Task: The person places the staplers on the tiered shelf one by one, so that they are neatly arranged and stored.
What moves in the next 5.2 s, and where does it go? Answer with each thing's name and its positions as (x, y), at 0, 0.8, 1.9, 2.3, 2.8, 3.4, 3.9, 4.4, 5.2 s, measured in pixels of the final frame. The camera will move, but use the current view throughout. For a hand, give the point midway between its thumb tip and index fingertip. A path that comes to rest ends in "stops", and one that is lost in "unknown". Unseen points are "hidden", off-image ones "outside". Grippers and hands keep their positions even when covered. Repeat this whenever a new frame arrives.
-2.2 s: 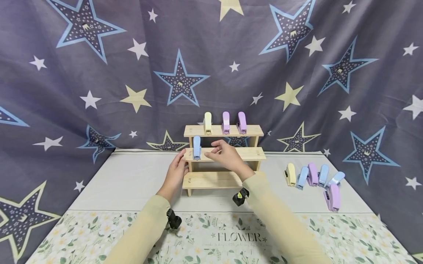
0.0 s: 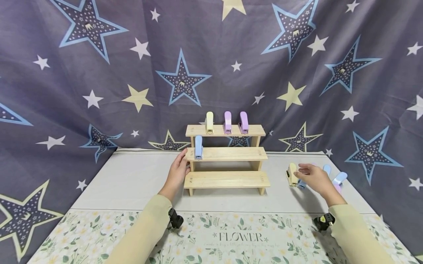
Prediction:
pale yellow stapler: (292, 175) (292, 173) (288, 175) (288, 177) (287, 177) (288, 171) (288, 157) (274, 152) (235, 148)
right hand: (292, 168) (288, 170) (284, 174) (284, 176) (284, 178) (284, 169) (285, 156) (270, 151) (231, 148)

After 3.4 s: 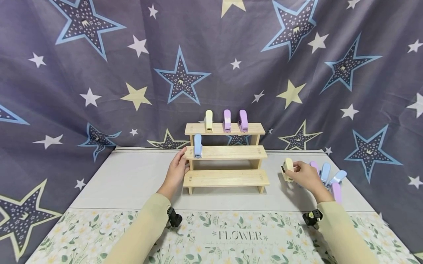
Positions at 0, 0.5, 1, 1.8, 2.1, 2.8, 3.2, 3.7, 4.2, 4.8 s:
pale yellow stapler: (288, 169) (288, 156) (274, 151) (234, 147) (224, 146) (218, 146) stops
right hand: (283, 168) (284, 154) (270, 150) (231, 147) (220, 146) (213, 145) (213, 144) (222, 148) (241, 153) (278, 162)

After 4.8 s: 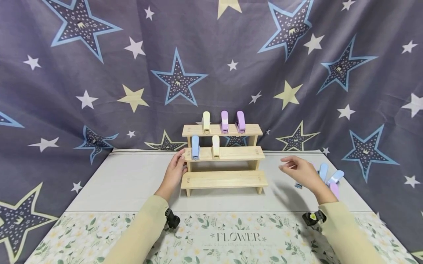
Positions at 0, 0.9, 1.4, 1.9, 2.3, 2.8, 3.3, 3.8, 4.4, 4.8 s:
purple stapler: (334, 190) (334, 190) (334, 193) (333, 195) (333, 197) (329, 189) (312, 177) (288, 166) (256, 154) (242, 149)
right hand: (275, 162) (327, 183) unknown

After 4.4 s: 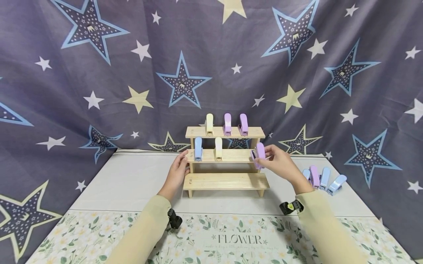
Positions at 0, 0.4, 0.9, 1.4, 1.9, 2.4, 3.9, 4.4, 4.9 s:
purple stapler: (259, 156) (245, 151) (239, 150) stops
right hand: (255, 156) (241, 152) (235, 150) (232, 149) (232, 147) (235, 148) (294, 166) (303, 174) (298, 181)

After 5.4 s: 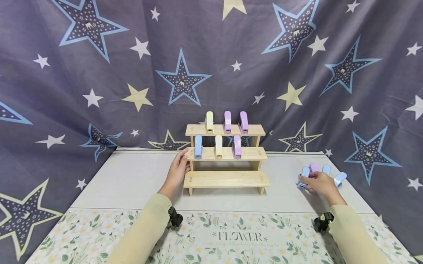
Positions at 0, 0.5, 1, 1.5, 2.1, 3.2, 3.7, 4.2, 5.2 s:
light blue stapler: (303, 177) (303, 179) (300, 172) (290, 158) (269, 149) (256, 146) stops
right hand: (298, 178) (298, 180) (296, 171) (286, 157) (266, 148) (252, 145) (253, 144) (264, 147) (307, 163)

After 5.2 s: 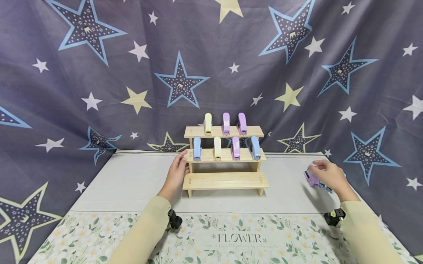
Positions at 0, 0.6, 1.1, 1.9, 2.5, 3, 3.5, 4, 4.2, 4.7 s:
purple stapler: (311, 176) (312, 175) (310, 175) (308, 178) (299, 173) (279, 174) (252, 176) (225, 177) (218, 177) (209, 176)
right hand: (306, 164) (310, 170) (306, 174) (303, 179) (294, 173) (275, 174) (250, 177) (223, 177) (217, 177) (206, 175)

